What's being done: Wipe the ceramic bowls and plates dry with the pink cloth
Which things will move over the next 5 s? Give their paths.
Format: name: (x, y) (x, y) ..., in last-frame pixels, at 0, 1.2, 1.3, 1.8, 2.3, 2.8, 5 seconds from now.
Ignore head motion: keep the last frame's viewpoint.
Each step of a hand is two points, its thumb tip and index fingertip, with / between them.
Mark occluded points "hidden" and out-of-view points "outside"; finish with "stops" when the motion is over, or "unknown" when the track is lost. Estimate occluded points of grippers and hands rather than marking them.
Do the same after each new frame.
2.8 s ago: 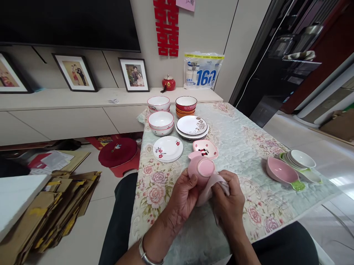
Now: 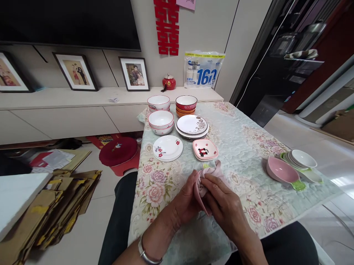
pink bowl with green leaf handle: (200, 193) (206, 192) (206, 193) (212, 206) (212, 205) (212, 203) (204, 192)
pink cloth: (210, 179) (213, 184) (220, 179) (223, 182) (224, 186) (223, 178) (208, 192)
left hand: (198, 170)/(216, 178) (198, 170)/(209, 178) (198, 169)/(214, 180) (207, 178)/(226, 189) (207, 179)/(225, 192) (212, 185)/(213, 186) (201, 176)/(208, 178)
right hand: (209, 192)/(200, 180) (219, 184)/(213, 178) (224, 181)/(220, 174) (220, 182)/(215, 171) (220, 185)/(217, 176) (219, 176)/(216, 168) (204, 193)/(199, 179)

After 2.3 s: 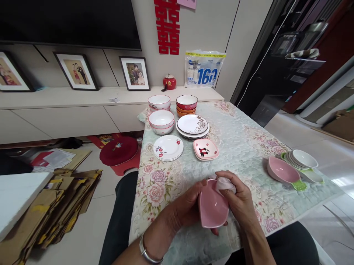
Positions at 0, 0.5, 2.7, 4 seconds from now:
pink bowl with green leaf handle: (213, 205) (213, 203) (204, 192) (216, 208)
pink cloth: (225, 185) (224, 177) (209, 192) (228, 184)
left hand: (208, 179)/(226, 192) (213, 185)/(214, 186) (201, 175)/(209, 178) (217, 191)/(217, 194)
right hand: (221, 185)/(217, 176) (220, 176)/(217, 167) (205, 193)/(200, 178) (227, 176)/(227, 174)

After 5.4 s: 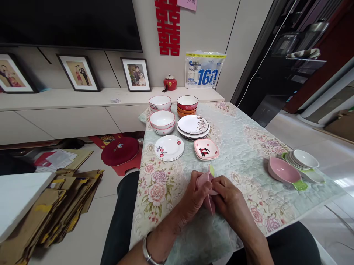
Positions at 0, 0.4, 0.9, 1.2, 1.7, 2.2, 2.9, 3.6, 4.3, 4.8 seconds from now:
pink bowl with green leaf handle: (207, 190) (206, 190) (206, 193) (205, 190) (205, 186) (205, 188) (209, 190) (212, 192) (212, 192) (202, 184)
pink cloth: (213, 192) (215, 191) (213, 190) (210, 198) (215, 192) (216, 189) (222, 214) (225, 212) (226, 218) (217, 200)
right hand: (212, 191)/(202, 190) (205, 191)/(199, 182) (211, 187)/(204, 176) (210, 199)/(195, 196) (208, 188)/(206, 191) (210, 186)/(208, 186) (212, 179)/(215, 190) (230, 177)/(218, 179) (223, 177)/(223, 191) (217, 181)/(212, 177)

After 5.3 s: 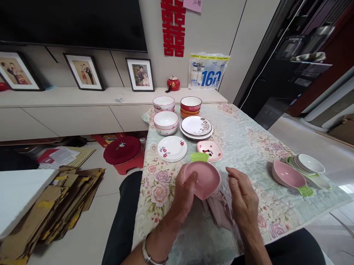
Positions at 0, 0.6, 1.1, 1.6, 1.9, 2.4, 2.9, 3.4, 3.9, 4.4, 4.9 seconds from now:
pink bowl with green leaf handle: (202, 180) (215, 197) (282, 176) (298, 174) (292, 174) stops
pink cloth: (220, 211) (220, 211) (220, 211) (220, 211) (220, 211) (220, 211) (220, 211) (216, 203) (214, 196) stops
pink square dish with black bear: (210, 150) (210, 150) (210, 150) (210, 150) (210, 150) (210, 150) (210, 150) (210, 150) (209, 151) (218, 151) (198, 160)
left hand: (196, 171)/(193, 165) (212, 183)/(215, 179) (214, 188)/(212, 178) (213, 188)/(213, 179) (214, 189)/(214, 179) (212, 190)/(214, 180) (211, 190)/(213, 180) (201, 180)/(204, 173) (199, 165)/(200, 160) (196, 157)/(198, 158) (182, 151)/(194, 146)
right hand: (230, 180)/(224, 170) (227, 185)/(231, 191) (291, 177)/(297, 180) (309, 178)/(310, 180) (301, 178)/(301, 180) (309, 179)/(305, 182) (310, 182)/(308, 181) (241, 166)/(238, 164) (217, 151)/(216, 150) (225, 151)/(223, 150) (223, 156)/(214, 157)

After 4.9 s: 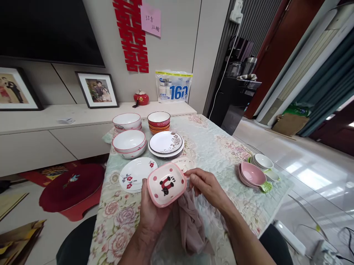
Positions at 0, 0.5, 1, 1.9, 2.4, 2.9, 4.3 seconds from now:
pink cloth: (191, 223) (196, 223) (192, 197) (189, 205) (186, 209) (192, 200) (191, 224)
pink square dish with black bear: (166, 184) (163, 185) (173, 196) (174, 202) (172, 219) (176, 197) (172, 193)
left hand: (148, 178)/(162, 168) (143, 177)/(163, 168) (160, 180)/(185, 176) (168, 181)/(186, 182) (188, 208)/(183, 206) (188, 215)/(186, 180) (178, 192)/(182, 181)
right hand: (190, 175)/(184, 177) (194, 210)/(185, 211) (192, 188)/(187, 181) (191, 191)/(180, 185) (184, 197)/(168, 194) (193, 183)/(183, 176) (181, 206)/(179, 216)

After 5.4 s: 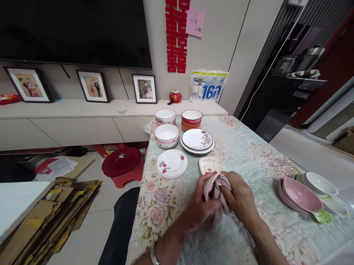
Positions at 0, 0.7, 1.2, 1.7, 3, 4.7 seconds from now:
pink cloth: (218, 197) (219, 197) (222, 201) (219, 197) (215, 200) (216, 213)
pink square dish with black bear: (211, 187) (209, 188) (211, 192) (209, 188) (206, 183) (211, 196)
left hand: (222, 205)/(217, 176) (213, 200)/(215, 177) (219, 207)/(219, 180) (210, 202)/(215, 178) (210, 195)/(208, 176) (202, 179)/(220, 184)
right hand: (223, 183)/(218, 177) (223, 180)/(218, 176) (222, 186)/(219, 182) (221, 180)/(219, 178) (216, 185)/(215, 186) (216, 205)/(210, 210)

